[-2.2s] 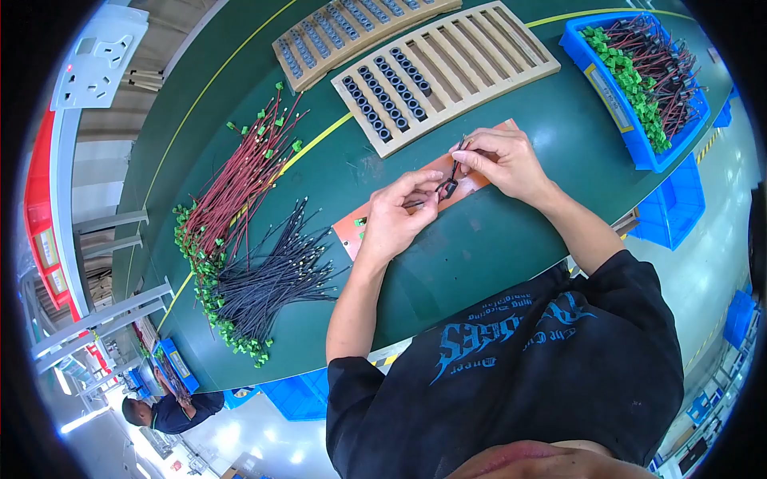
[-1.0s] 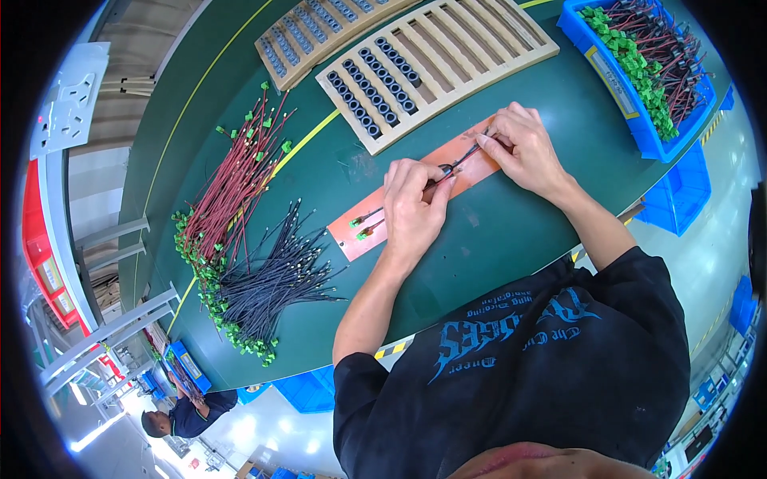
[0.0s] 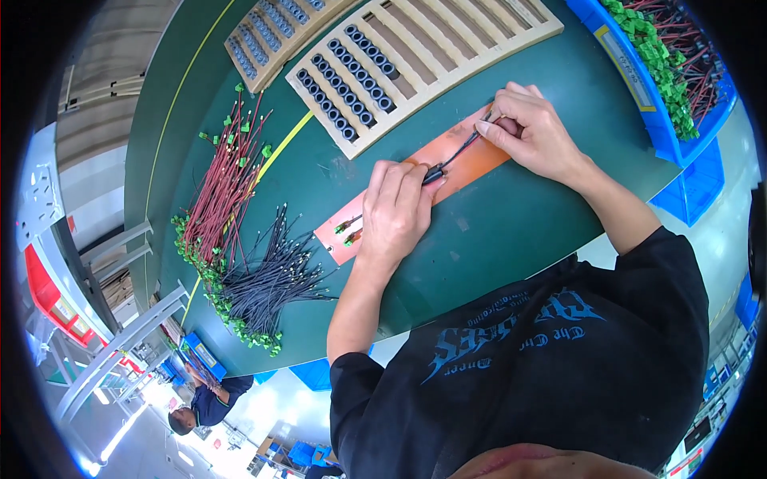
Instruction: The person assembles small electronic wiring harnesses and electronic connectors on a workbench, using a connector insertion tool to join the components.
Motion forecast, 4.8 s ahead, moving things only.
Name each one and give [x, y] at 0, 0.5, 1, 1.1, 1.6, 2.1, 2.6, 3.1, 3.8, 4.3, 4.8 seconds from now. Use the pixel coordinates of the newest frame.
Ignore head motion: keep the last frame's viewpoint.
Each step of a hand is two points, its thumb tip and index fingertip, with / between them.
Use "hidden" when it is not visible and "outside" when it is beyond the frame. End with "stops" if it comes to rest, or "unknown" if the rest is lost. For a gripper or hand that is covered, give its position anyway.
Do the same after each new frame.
red and black wire harness with ferrite core: [433, 174] [432, 171] [425, 174] [425, 175] [432, 177] [438, 169] [427, 175] [422, 172] [428, 178] [416, 177] [412, 215]
left hand: [435, 179]/[425, 168] [439, 175]/[424, 166] [436, 176]/[427, 163] [437, 177]/[427, 165] [442, 180]/[434, 163] [443, 173]/[437, 157] [370, 156]/[362, 134] [409, 147]/[413, 131] [442, 179]/[430, 162] [429, 179]/[418, 163] [428, 222]/[415, 186]
right hand: [484, 127]/[497, 127] [476, 122]/[481, 124] [473, 145]/[465, 139] [467, 144]/[455, 141] [452, 148]/[438, 144] [459, 120]/[454, 153] [430, 184]/[426, 152] [455, 180]/[449, 172] [457, 130]/[441, 117] [455, 101]/[429, 101] [465, 119]/[435, 142]

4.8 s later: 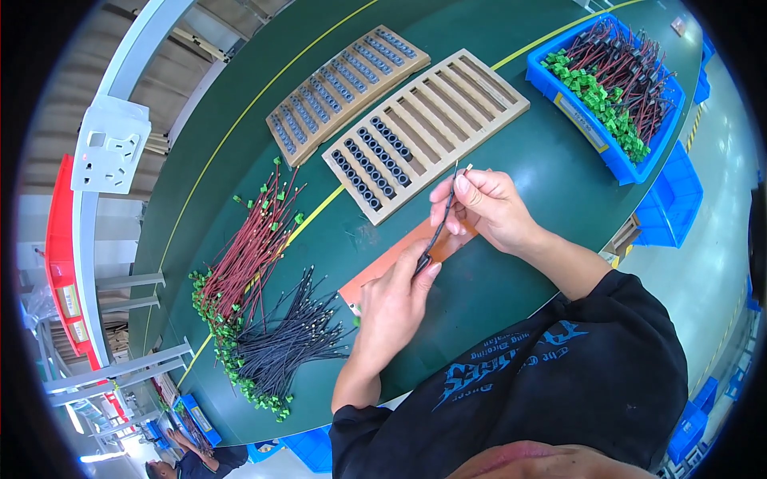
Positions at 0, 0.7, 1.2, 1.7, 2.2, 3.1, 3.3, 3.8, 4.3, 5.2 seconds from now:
red and black wire harness with ferrite core: [423, 261] [665, 131] [661, 127] [653, 122] hidden hidden hidden hidden hidden hidden
red wire with green connector: hidden hidden hidden hidden hidden hidden [241, 253] [187, 283] [259, 305] [131, 385]
dark cylindrical ferrite core: [407, 157] [407, 157] [407, 157] [407, 157] [407, 157] [407, 157] [407, 157] [407, 157] [392, 137] [395, 139]
left hand: [436, 269]/[424, 241] [466, 278]/[463, 256] [464, 276]/[464, 266] [462, 276]/[462, 266] [470, 274]/[470, 263] [244, 262]/[239, 252] [247, 255]/[242, 248] [191, 277]/[192, 277] [263, 306]/[256, 299] [127, 385]/[122, 377]
right hand: [457, 178]/[437, 200] [677, 106]/[664, 108] [673, 117]/[670, 114] [654, 115]/[657, 120] [664, 145]/[666, 157] [410, 132]/[412, 120] stops

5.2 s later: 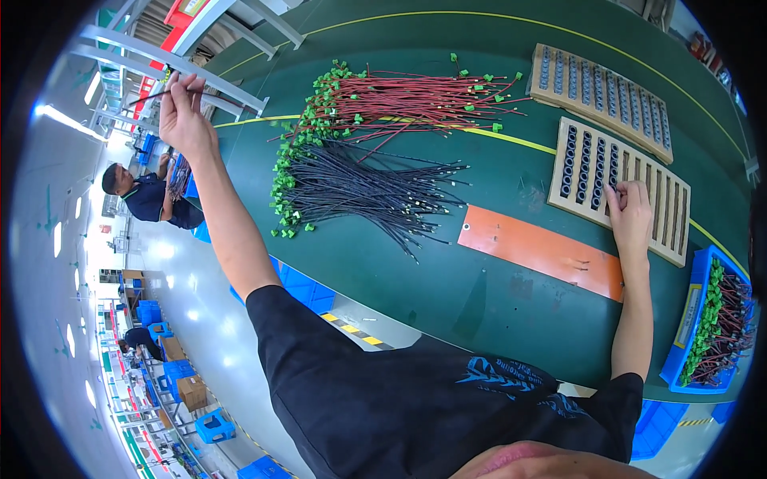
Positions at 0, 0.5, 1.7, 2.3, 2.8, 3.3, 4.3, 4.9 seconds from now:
red wire with green connector: [182, 89] hidden [498, 220] [499, 220] [498, 223] [498, 224] [553, 241] [553, 255]
black wire with green connector: [162, 93] hidden [511, 218] [511, 219] [516, 223] [515, 226] [556, 244] [556, 254]
dark cylindrical ferrite core: [615, 189] [633, 193] [616, 241] [607, 247] [605, 245] [608, 249] [626, 250] [552, 256]
left hand: [179, 84]/[182, 74] [331, 44]/[343, 39] [551, 243]/[557, 237] [552, 244]/[559, 236] [552, 238]/[559, 230] [554, 246]/[561, 239] [542, 240]/[546, 235] [520, 254]/[519, 254]
right hand: [609, 186]/[620, 186] [639, 190]/[640, 184] [623, 244]/[613, 218] [608, 247]/[600, 223] [612, 247]/[600, 226] [613, 250]/[607, 228] [634, 247]/[620, 218] [558, 248]/[542, 242]

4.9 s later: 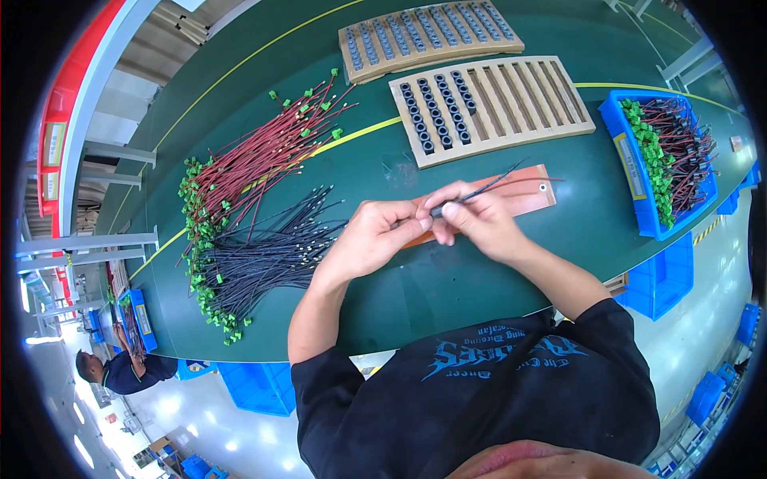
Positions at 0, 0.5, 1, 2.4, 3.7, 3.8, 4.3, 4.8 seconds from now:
red wire with green connector: [453, 204] [436, 198] [457, 202] [451, 198] [397, 182] [394, 181] [390, 189] [411, 174]
black wire with green connector: [455, 201] [432, 201] [457, 199] [453, 199] [390, 184] [359, 175] [418, 216] [406, 194]
dark cylindrical ferrite core: [439, 212] [444, 194] [440, 206] [435, 208] [429, 214] [424, 210] [429, 205] [435, 197]
left hand: [422, 224]/[424, 223] [370, 233]/[370, 212] [371, 228]/[364, 203] [387, 245]/[384, 229] [396, 226]/[402, 199] [387, 223]/[391, 195] [319, 186]/[319, 169] [334, 187]/[344, 166]
right hand: [451, 196]/[434, 200] [455, 181]/[439, 188] [447, 195]/[430, 201] [440, 199]/[427, 198] [414, 224]/[419, 210] [414, 223]/[419, 210] [416, 217]/[423, 208] [425, 198]/[420, 198]

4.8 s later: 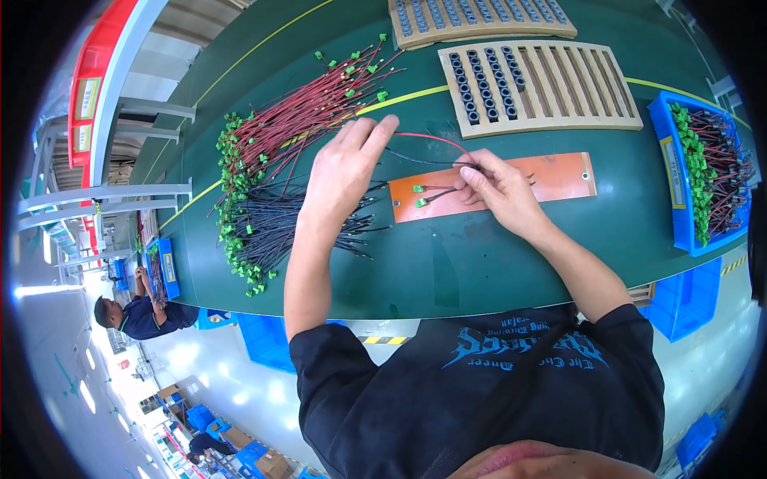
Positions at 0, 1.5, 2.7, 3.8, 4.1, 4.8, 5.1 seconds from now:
red wire with green connector: [453, 145] [527, 139] [501, 159] [506, 160] [507, 164] [513, 166] [514, 175]
black wire with green connector: [446, 164] [534, 154] [506, 140] [509, 156] [515, 161] [517, 168] [512, 177]
dark cylindrical ferrite core: [475, 171] [520, 163] [517, 159] [517, 162] [519, 165] [508, 172] [507, 172]
left hand: [373, 149]/[385, 129] [478, 146]/[480, 133] [474, 147]/[469, 146] [487, 164]/[478, 161] [492, 172]/[484, 169] [500, 181]/[489, 178] [492, 181]/[488, 183]
right hand: [464, 171]/[460, 171] [524, 163]/[520, 153] [524, 157]/[517, 147] [526, 163]/[533, 155] [527, 164]/[534, 153] [516, 175]/[523, 152] [527, 170]/[524, 154]

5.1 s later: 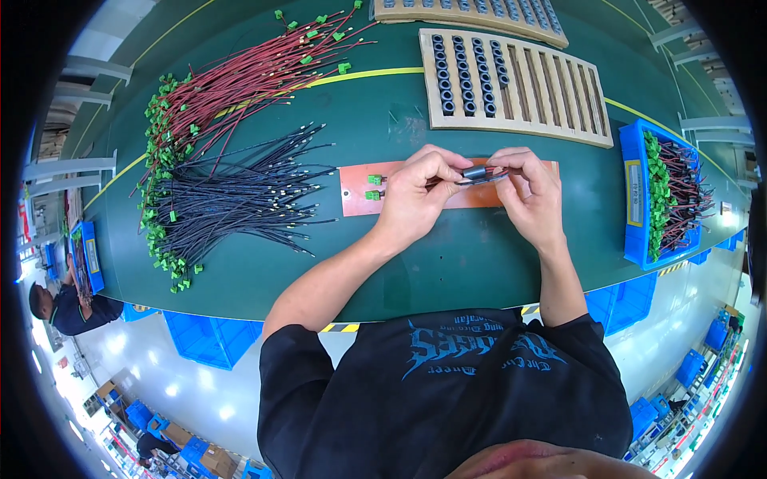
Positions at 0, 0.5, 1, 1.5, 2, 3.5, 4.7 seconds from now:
red wire with green connector: [482, 177] [475, 165] [462, 171] [468, 200] [482, 183] [467, 188] [452, 183]
black wire with green connector: [479, 180] [475, 170] [463, 156] [476, 200] [483, 186] [466, 192] [453, 188]
dark cylindrical ferrite core: [475, 174] [475, 172] [459, 178] [456, 199] [461, 182] [463, 186] [452, 184]
left hand: [456, 181]/[453, 182] [459, 177]/[449, 174] [460, 186]/[446, 156] [476, 187]/[482, 181] [487, 183]/[492, 185] [491, 179]/[485, 179] [457, 196]/[459, 159]
right hand: [496, 174]/[498, 158] [490, 174]/[495, 164] [505, 174]/[508, 170] [530, 171]/[528, 169] [523, 167]/[527, 158] [504, 165]/[499, 189] [518, 177]/[522, 183]

